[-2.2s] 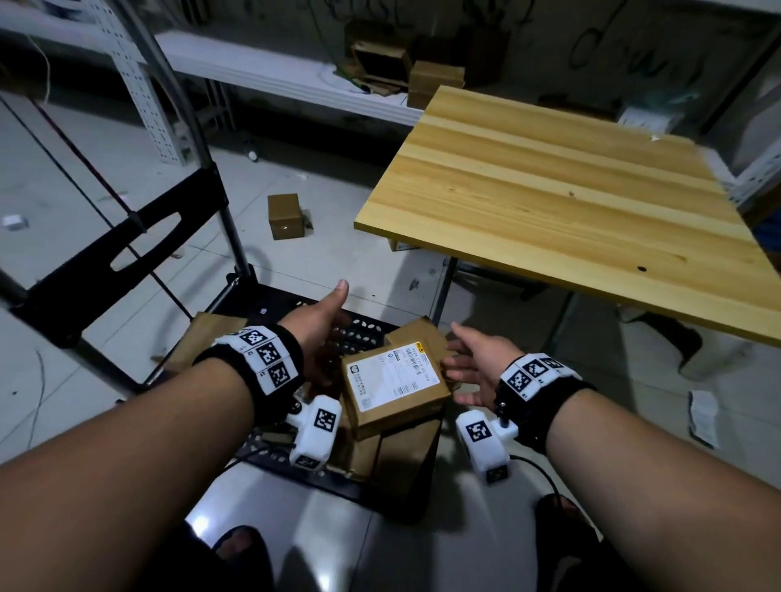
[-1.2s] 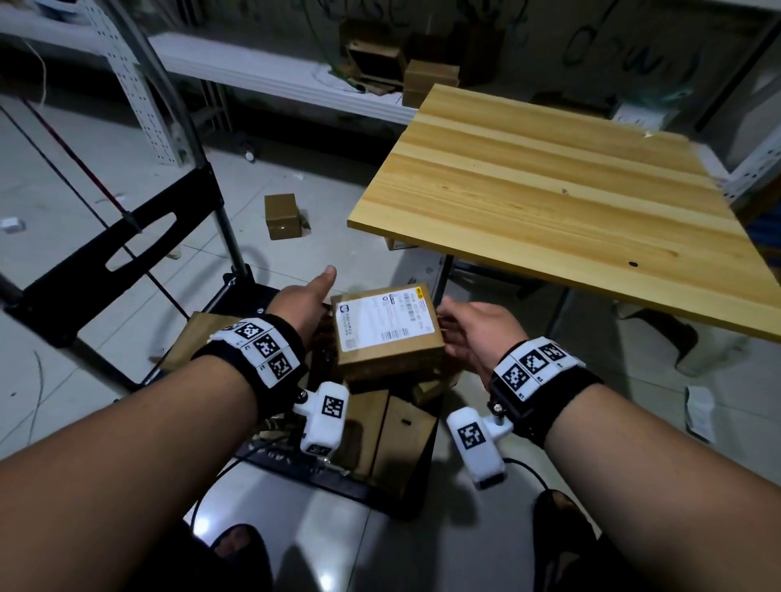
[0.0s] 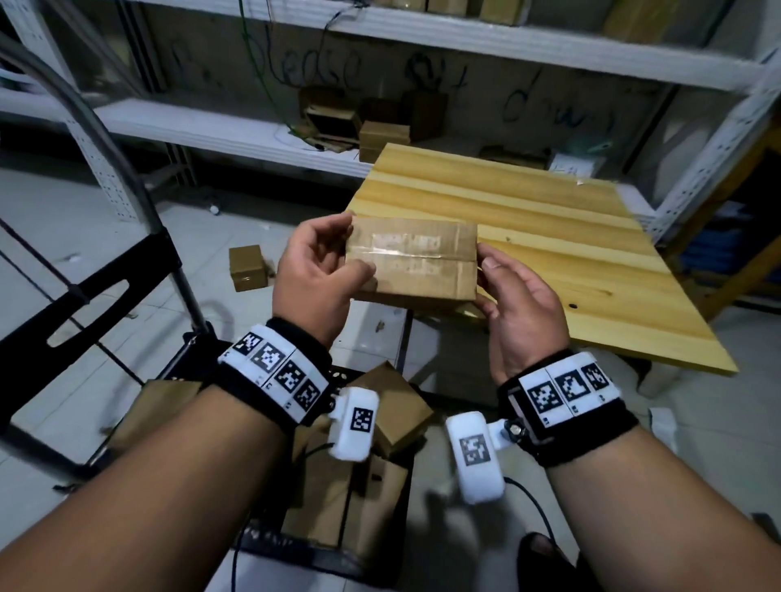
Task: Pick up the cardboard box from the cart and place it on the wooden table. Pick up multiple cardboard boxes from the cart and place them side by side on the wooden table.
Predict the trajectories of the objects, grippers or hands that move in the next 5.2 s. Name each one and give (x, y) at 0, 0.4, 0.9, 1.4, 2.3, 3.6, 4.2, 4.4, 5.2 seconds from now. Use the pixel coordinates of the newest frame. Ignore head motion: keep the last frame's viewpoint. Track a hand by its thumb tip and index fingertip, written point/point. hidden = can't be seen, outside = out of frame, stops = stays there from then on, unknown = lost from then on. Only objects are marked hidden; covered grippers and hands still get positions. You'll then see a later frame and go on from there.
cardboard box with large white shipping label: (411, 259) (417, 254) (426, 243) (438, 201) (430, 197) stops
cardboard box with streaks of torn label: hidden hidden hidden hidden (254, 439) (252, 412) (216, 355) (226, 326) (391, 259)
plain low cardboard box: (320, 494) (320, 494) (320, 494) (320, 494) (320, 494) (312, 476) (326, 403) (351, 371) (461, 262)
left hand: (363, 271)/(344, 227) (371, 281)/(364, 231) (436, 300)/(438, 246) (461, 222)/(443, 205) (264, 358)/(243, 380) (279, 402)/(224, 367) (225, 321)/(225, 344) (226, 300)/(243, 318) (418, 232)/(385, 225)
right hand: (488, 266)/(481, 250) (472, 279)/(474, 265) (548, 253)/(524, 261) (577, 255)/(551, 260) (362, 365)/(361, 377) (319, 557)/(317, 426) (327, 473)/(347, 352) (362, 441)/(380, 311) (448, 297)/(466, 251)

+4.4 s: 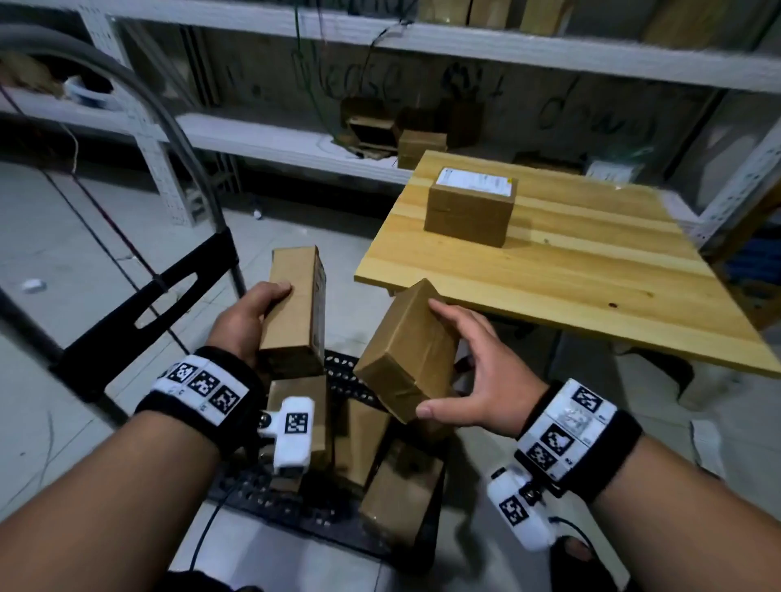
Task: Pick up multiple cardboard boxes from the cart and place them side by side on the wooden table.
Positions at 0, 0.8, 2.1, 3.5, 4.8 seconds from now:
cardboard box with streaks of torn label: (294, 310) (433, 258) (437, 234) stops
plain low cardboard box: (409, 350) (503, 260) (493, 255) stops
tall cardboard box with shiny tape: (305, 421) (305, 421) (305, 421) (321, 386) (548, 192)
tall plain cardboard box: (425, 401) (425, 401) (425, 401) (412, 383) (617, 215)
left hand: (297, 287)/(304, 305) (463, 231)/(431, 225) (328, 257)/(303, 259) (343, 374)/(287, 365) (546, 148)/(523, 180)
right hand: (420, 411)/(432, 300) (492, 292)/(509, 249) (458, 320)/(473, 305) (413, 401)/(444, 365) (709, 220)/(668, 235)

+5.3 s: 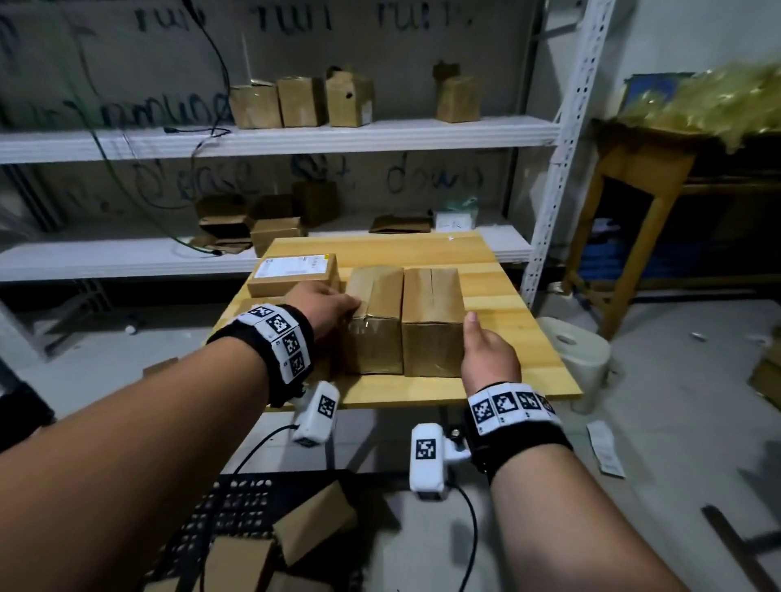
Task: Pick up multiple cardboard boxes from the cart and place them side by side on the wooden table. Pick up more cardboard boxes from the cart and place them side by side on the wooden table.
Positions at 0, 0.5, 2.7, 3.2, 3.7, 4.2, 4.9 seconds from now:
tall cardboard box with shiny tape: (373, 319) (355, 323) stops
small flat taped cardboard box: (162, 586) (162, 586) hidden hidden outside (129, 559) (97, 393)
cardboard box with white torn label patch: (237, 565) (237, 565) outside outside (213, 588) (212, 556) (247, 425)
left hand: (360, 295)/(350, 303) (335, 297)/(327, 304) unknown
right hand: (477, 307)/(459, 350) (461, 313)/(453, 323) outside/(232, 533) outside/(235, 525) outside/(229, 520) outside/(242, 481) (233, 540)/(313, 368)

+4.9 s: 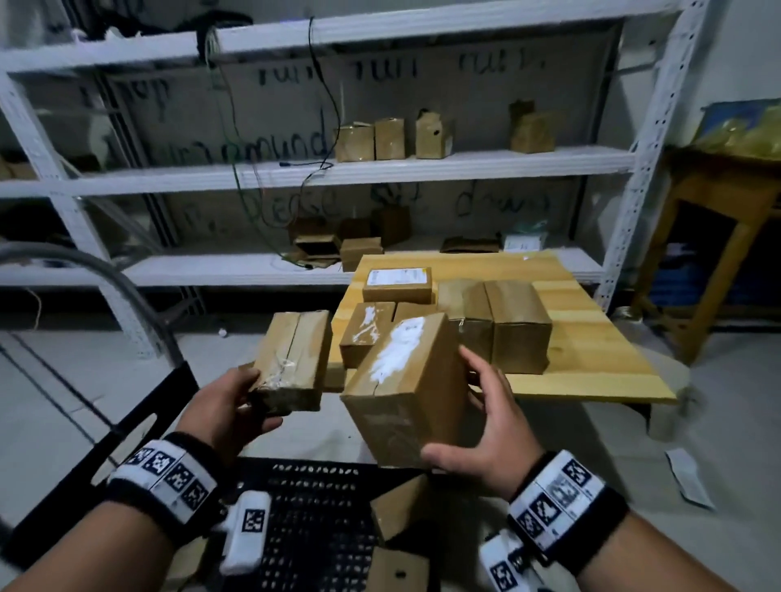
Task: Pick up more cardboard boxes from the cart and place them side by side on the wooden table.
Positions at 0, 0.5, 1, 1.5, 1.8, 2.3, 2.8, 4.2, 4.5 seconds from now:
small flat taped cardboard box: (292, 359) (406, 303) (415, 308) stops
cardboard box with white torn label patch: (406, 388) (578, 282) (592, 321) (589, 325) (578, 321) (571, 323) stops
left hand: (257, 373)/(266, 378) (385, 298)/(383, 306) (396, 300)/(394, 307) (400, 309)/(394, 303) (402, 309)/(393, 303) (401, 309)/(392, 305) (404, 321)/(395, 321) (241, 409)/(238, 421) (165, 471)/(170, 479)
right hand: (425, 458)/(460, 347) (593, 314)/(613, 274) (624, 316)/(644, 313) (620, 339)/(627, 326) (614, 319)/(615, 318) (614, 323)/(612, 322) (571, 320)/(592, 304) (408, 449)/(428, 453) (336, 475)/(354, 477)

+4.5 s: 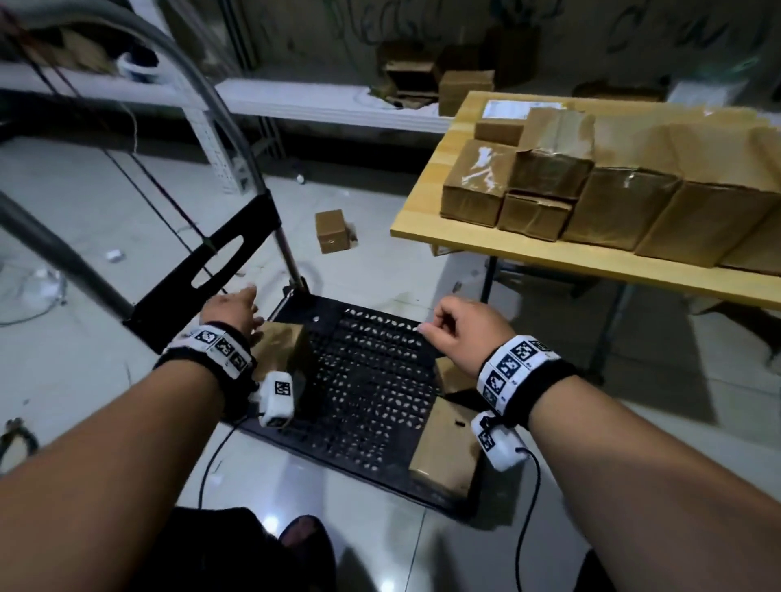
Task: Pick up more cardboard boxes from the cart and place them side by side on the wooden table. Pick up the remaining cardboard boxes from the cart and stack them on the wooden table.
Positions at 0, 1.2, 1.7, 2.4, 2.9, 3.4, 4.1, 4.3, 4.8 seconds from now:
cardboard box with small white and yellow label: (281, 354) (316, 338) (317, 347) (305, 310) (263, 170) (494, 44) (593, 54) (571, 64) (606, 54)
cardboard box with white and blue label and a small hole: (447, 447) (447, 447) (432, 456) (430, 366) (536, 317) (583, 286) (596, 266) (605, 262) (607, 263)
left hand: (253, 287)/(258, 296) (325, 330)/(292, 320) (325, 337)/(292, 314) (297, 294)/(281, 283) (228, 202)/(235, 219) (405, 105)/(351, 114) (489, 121)/(421, 140) (465, 120)/(416, 150) (463, 102)/(430, 145)
right hand: (420, 326)/(438, 332) (423, 396)/(449, 377) (408, 433)/(439, 395) (420, 356)/(454, 313) (565, 290)/(607, 259) (633, 257)/(678, 234) (655, 235)/(688, 213) (666, 230)/(702, 209) (667, 231)/(709, 206)

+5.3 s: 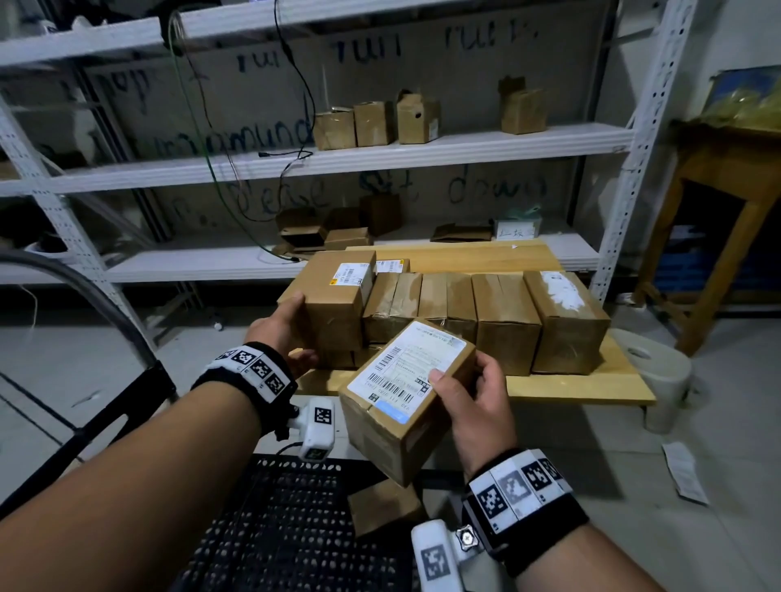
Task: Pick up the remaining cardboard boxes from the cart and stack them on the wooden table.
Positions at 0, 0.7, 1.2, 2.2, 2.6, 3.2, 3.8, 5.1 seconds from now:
cardboard box with white and blue label and a small hole: (408, 399) (410, 388) (412, 357) (374, 260) (378, 276) (380, 271) (376, 261) (381, 263)
left hand: (306, 290)/(288, 316) (288, 316)/(297, 347) (369, 355)/(377, 366) (333, 255)/(354, 283) (343, 249)/(358, 285) (346, 287)/(388, 319) (345, 277)/(381, 304) (354, 233)/(318, 213)
right hand: (430, 374)/(458, 349) (430, 363)/(457, 341) (444, 339)/(483, 308) (465, 325)/(474, 307) (451, 327)/(454, 311) (469, 326)/(471, 314) (443, 347)/(448, 335) (449, 303)/(444, 293)

